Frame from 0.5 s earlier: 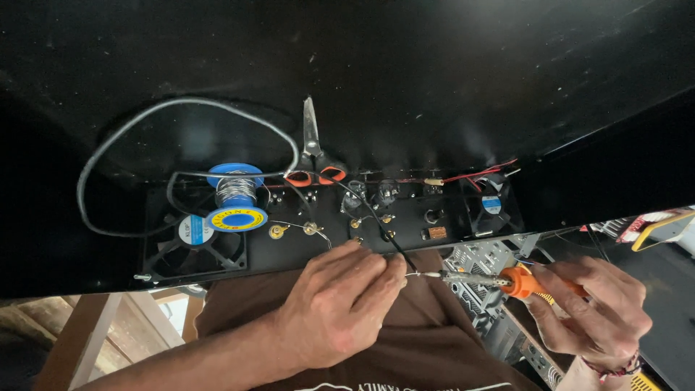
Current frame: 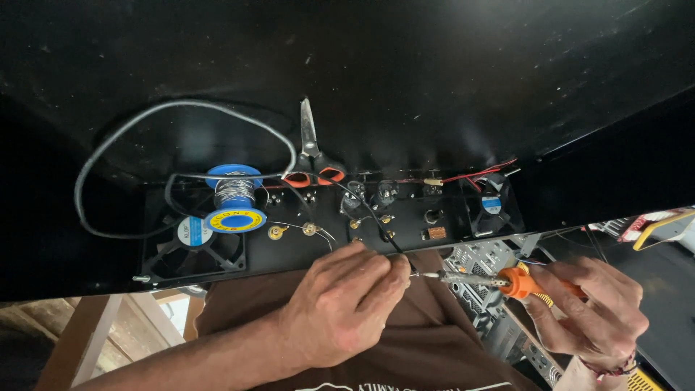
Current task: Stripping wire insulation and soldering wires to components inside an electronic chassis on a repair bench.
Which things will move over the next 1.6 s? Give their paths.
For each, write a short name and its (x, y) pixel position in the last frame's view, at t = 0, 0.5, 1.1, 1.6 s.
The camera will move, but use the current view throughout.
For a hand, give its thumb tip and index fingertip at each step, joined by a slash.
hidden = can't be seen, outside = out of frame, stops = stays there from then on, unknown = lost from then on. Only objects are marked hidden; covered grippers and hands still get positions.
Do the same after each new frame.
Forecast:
orange-handled soldering iron: (517, 283) (514, 286) (551, 274) (547, 265)
short piece of solder wire: (415, 275) (417, 277) (312, 241) (350, 251)
left hand: (400, 266)/(393, 274) (404, 267)/(399, 275) (304, 247)/(284, 239) (317, 249)/(308, 241)
right hand: (529, 286)/(534, 274) (527, 290)/(530, 277) (547, 284)/(565, 264) (543, 272)/(562, 257)

